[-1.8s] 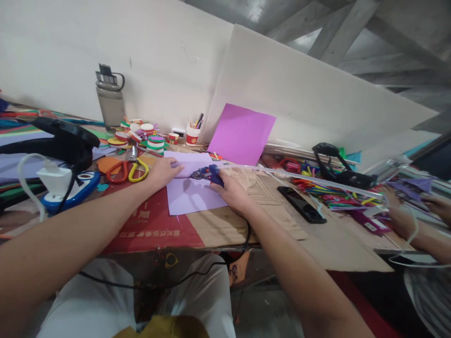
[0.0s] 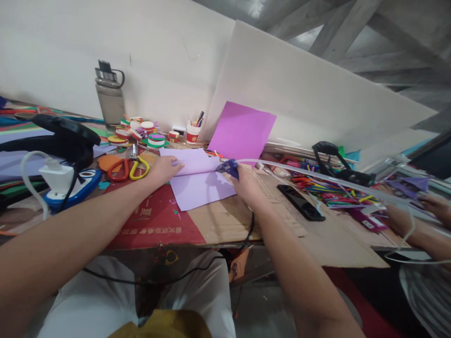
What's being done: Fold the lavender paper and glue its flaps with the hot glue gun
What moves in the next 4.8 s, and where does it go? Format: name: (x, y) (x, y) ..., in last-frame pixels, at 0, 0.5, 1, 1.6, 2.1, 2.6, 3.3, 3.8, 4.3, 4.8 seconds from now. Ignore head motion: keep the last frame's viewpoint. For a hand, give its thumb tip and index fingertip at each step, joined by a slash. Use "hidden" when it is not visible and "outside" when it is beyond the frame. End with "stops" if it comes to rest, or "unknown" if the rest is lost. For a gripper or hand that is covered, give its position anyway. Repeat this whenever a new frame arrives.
blue hot glue gun: (229, 168) (229, 168) (218, 170) (204, 172) (198, 175) (194, 174) (186, 177) (190, 176) (221, 169) (251, 171)
left hand: (183, 165)/(179, 165) (183, 164)/(180, 165) (183, 164)/(178, 166) (182, 163)/(179, 169) (186, 163)/(184, 169) (179, 166)/(175, 171) (179, 162)/(169, 169) (179, 163)/(171, 171) (183, 157)/(174, 173) (185, 178)/(186, 173)
right hand: (232, 176)/(231, 166) (232, 176)/(232, 168) (222, 180)/(222, 170) (207, 182)/(207, 173) (202, 184)/(202, 177) (199, 184)/(199, 179) (190, 185)/(190, 175) (195, 185)/(193, 177) (223, 178)/(223, 175) (250, 176)/(250, 177)

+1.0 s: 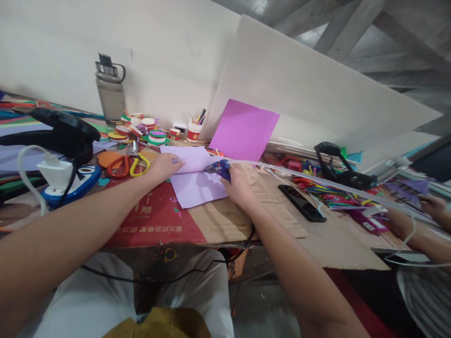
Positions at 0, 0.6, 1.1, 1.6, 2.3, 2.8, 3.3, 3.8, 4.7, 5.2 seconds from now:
lavender paper: (195, 176) (194, 180) (193, 183) (193, 184) (200, 169) (201, 169) (196, 176) (199, 176) (196, 174) (198, 179)
blue hot glue gun: (219, 168) (205, 170) (199, 173) (195, 172) (187, 174) (190, 174) (223, 168) (252, 170) (251, 177) (251, 177)
left hand: (184, 162)/(179, 164) (183, 160)/(180, 167) (187, 161)/(185, 166) (180, 164)/(175, 168) (180, 160)/(170, 167) (180, 161)/(171, 169) (184, 154)/(174, 170) (186, 175)/(186, 171) (189, 179)/(192, 178) (198, 190)/(197, 175)
right hand: (223, 178)/(223, 168) (208, 181)/(209, 171) (203, 183)/(203, 176) (200, 182)/(200, 177) (191, 184)/(191, 173) (195, 183)/(194, 175) (224, 177)/(224, 174) (251, 175)/(251, 176) (189, 189)/(193, 174) (203, 184)/(205, 175)

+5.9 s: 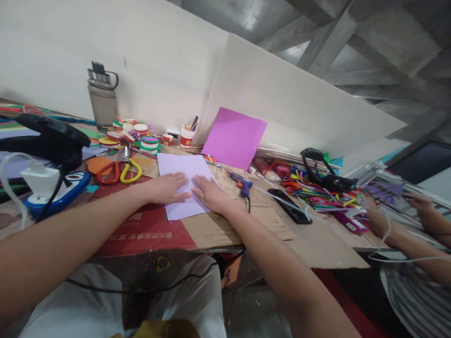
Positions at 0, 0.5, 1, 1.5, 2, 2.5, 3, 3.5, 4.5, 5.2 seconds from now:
left hand: (190, 197)/(188, 181) (186, 186)/(184, 173) (187, 191)/(185, 175) (187, 191)/(185, 175) (190, 184)/(187, 167) (194, 197)/(194, 179) (193, 198)/(193, 180) (189, 193)/(186, 177) (190, 189)/(187, 174) (197, 199)/(186, 184)
right hand: (194, 189)/(195, 178) (187, 193)/(191, 180) (194, 181)/(195, 184) (192, 188)/(197, 175) (193, 186)/(199, 170) (192, 191)/(193, 177) (191, 191)/(194, 175) (193, 191)/(195, 178) (201, 184)/(202, 188) (206, 183)/(212, 189)

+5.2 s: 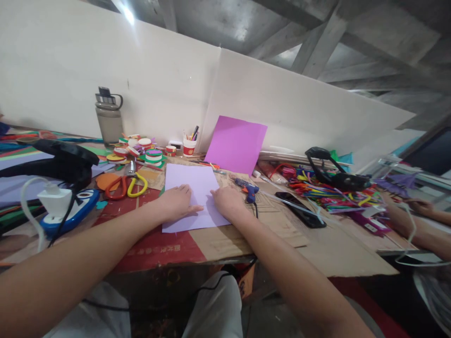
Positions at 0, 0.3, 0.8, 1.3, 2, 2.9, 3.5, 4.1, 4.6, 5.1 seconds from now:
blue hot glue gun: (248, 189) (248, 189) (248, 189) (248, 189) (248, 189) (248, 189) (244, 184) (246, 158) (222, 170) (212, 183)
left hand: (203, 209)/(191, 193) (203, 209)/(190, 193) (206, 208)/(191, 194) (195, 201)/(193, 191) (182, 182)/(179, 181) (186, 186)/(182, 178) (179, 183)/(175, 179) (179, 181)/(174, 181) (182, 181)/(176, 181) (185, 182)/(179, 181)
right hand: (211, 191)/(217, 196) (200, 199)/(199, 198) (207, 193)/(210, 197) (203, 207)/(202, 191) (214, 186)/(213, 186) (218, 185)/(218, 180) (242, 191)/(249, 184) (246, 170)/(245, 168) (224, 185)/(223, 176) (216, 192)/(215, 184)

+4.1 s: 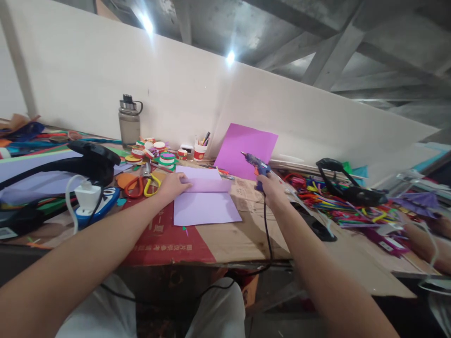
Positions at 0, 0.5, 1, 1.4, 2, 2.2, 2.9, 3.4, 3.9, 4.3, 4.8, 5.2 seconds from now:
lavender paper: (203, 196) (207, 198) (205, 199) (205, 199) (206, 196) (206, 196) (205, 194) (205, 195) (203, 197) (204, 200) (203, 201) (210, 188)
blue hot glue gun: (258, 166) (236, 177) (224, 188) (224, 189) (235, 186) (237, 185) (237, 185) (227, 187) (215, 191) (210, 192) (205, 193) (202, 192)
right hand: (257, 178)/(255, 176) (236, 190)/(235, 182) (227, 197)/(226, 189) (227, 198)/(226, 191) (239, 195)/(239, 188) (240, 193)/(241, 188) (238, 192)/(240, 186) (229, 196)/(230, 189) (218, 200)/(218, 191) (213, 202)/(213, 195) (207, 202)/(207, 197) (203, 202)/(204, 197)

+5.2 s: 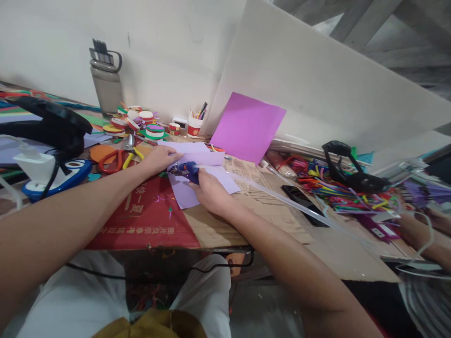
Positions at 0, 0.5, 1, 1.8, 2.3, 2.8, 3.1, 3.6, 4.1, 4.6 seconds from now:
lavender paper: (199, 166) (194, 177) (194, 172) (195, 170) (196, 169) (196, 174) stops
blue hot glue gun: (187, 170) (201, 169) (219, 164) (230, 161) (232, 160) (239, 165) (243, 167) (252, 175) stops
left hand: (184, 155)/(174, 164) (183, 156)/(173, 164) (182, 156)/(171, 163) (182, 156)/(171, 163) (183, 161)/(178, 164) (180, 169)/(180, 171) (184, 162)/(182, 177) (191, 186)/(200, 178) (198, 195)/(204, 181) (199, 184)/(194, 183)
right hand: (190, 182)/(191, 176) (204, 179)/(205, 170) (222, 175)/(224, 166) (230, 171)/(232, 162) (231, 169)/(231, 170) unknown

